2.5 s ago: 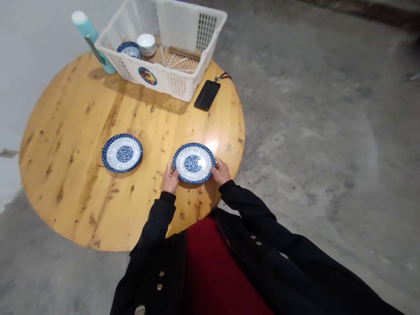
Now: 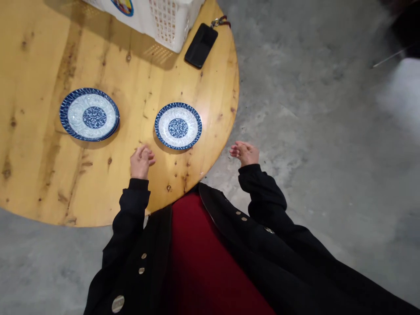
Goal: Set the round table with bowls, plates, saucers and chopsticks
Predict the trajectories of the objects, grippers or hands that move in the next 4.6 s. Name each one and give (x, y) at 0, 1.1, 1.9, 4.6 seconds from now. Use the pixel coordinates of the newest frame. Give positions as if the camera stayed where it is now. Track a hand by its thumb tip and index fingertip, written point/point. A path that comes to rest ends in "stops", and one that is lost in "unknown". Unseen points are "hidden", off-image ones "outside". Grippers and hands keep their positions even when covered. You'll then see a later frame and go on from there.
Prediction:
left hand: (148, 146)/(148, 145) (169, 207)/(166, 201) (165, 242)/(161, 229) (42, 118)/(47, 95)
right hand: (236, 141)/(236, 144) (220, 187)/(217, 183) (206, 202)/(204, 199) unknown

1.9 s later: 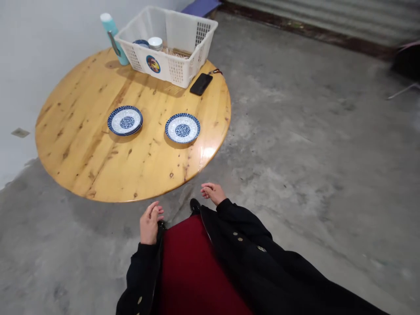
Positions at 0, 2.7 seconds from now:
left hand: (159, 205)/(159, 202) (101, 115)/(107, 105)

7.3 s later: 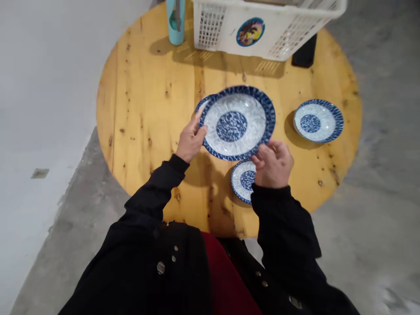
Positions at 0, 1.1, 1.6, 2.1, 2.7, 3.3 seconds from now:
blue and white patterned plate: (236, 123) (183, 281) (136, 270) (100, 234) (135, 183) (159, 166)
left hand: (209, 124)/(205, 106) (162, 287)/(159, 256) (112, 275)/(118, 244) (78, 228)/(92, 208) (123, 169)/(136, 163) unknown
right hand: (259, 145)/(265, 143) (206, 295)/(203, 284) (157, 287)/(157, 281) (114, 255)/(116, 251) (139, 203)/(140, 199) (154, 185)/(153, 184)

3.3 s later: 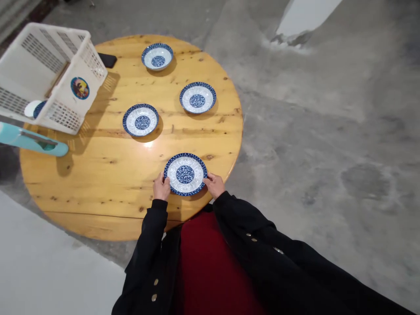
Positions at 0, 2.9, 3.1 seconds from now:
blue and white patterned plate: (185, 174) (175, 166) (174, 166)
right hand: (203, 179)/(202, 181) (188, 177)/(190, 178) (187, 177)/(190, 179)

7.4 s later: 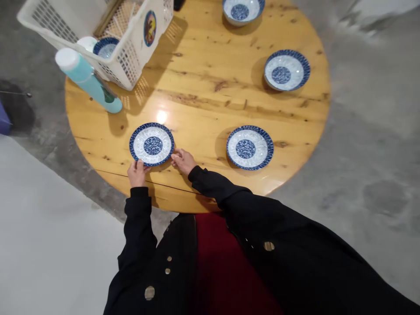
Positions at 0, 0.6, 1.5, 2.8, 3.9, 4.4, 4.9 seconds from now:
blue and white patterned plate: (287, 71) (287, 71) (287, 71) (287, 71) (294, 62) (298, 63) (298, 63)
left hand: (143, 159)/(143, 161) (169, 179)/(169, 178) (262, 194)/(260, 194) (265, 166)/(263, 168) (272, 172)/(273, 170) (274, 170)/(275, 172) (280, 165)/(282, 164)
right hand: (169, 156)/(169, 152) (223, 195)/(221, 191) (338, 217)/(321, 209) unknown

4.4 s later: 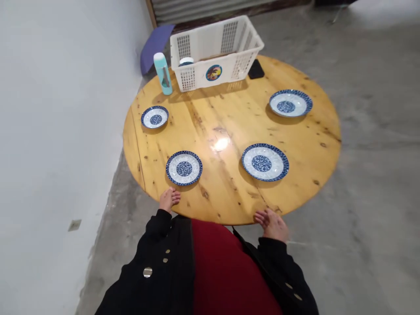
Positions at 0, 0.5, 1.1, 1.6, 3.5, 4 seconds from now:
left hand: (174, 185)/(176, 190) (179, 187)/(183, 190) (180, 175)/(184, 178) (179, 176)/(181, 178) (404, 147)/(385, 154) outside/(419, 104)
right hand: (268, 210)/(268, 211) (280, 221)/(279, 222) (284, 237)/(284, 237) (274, 241)/(273, 239) outside unknown

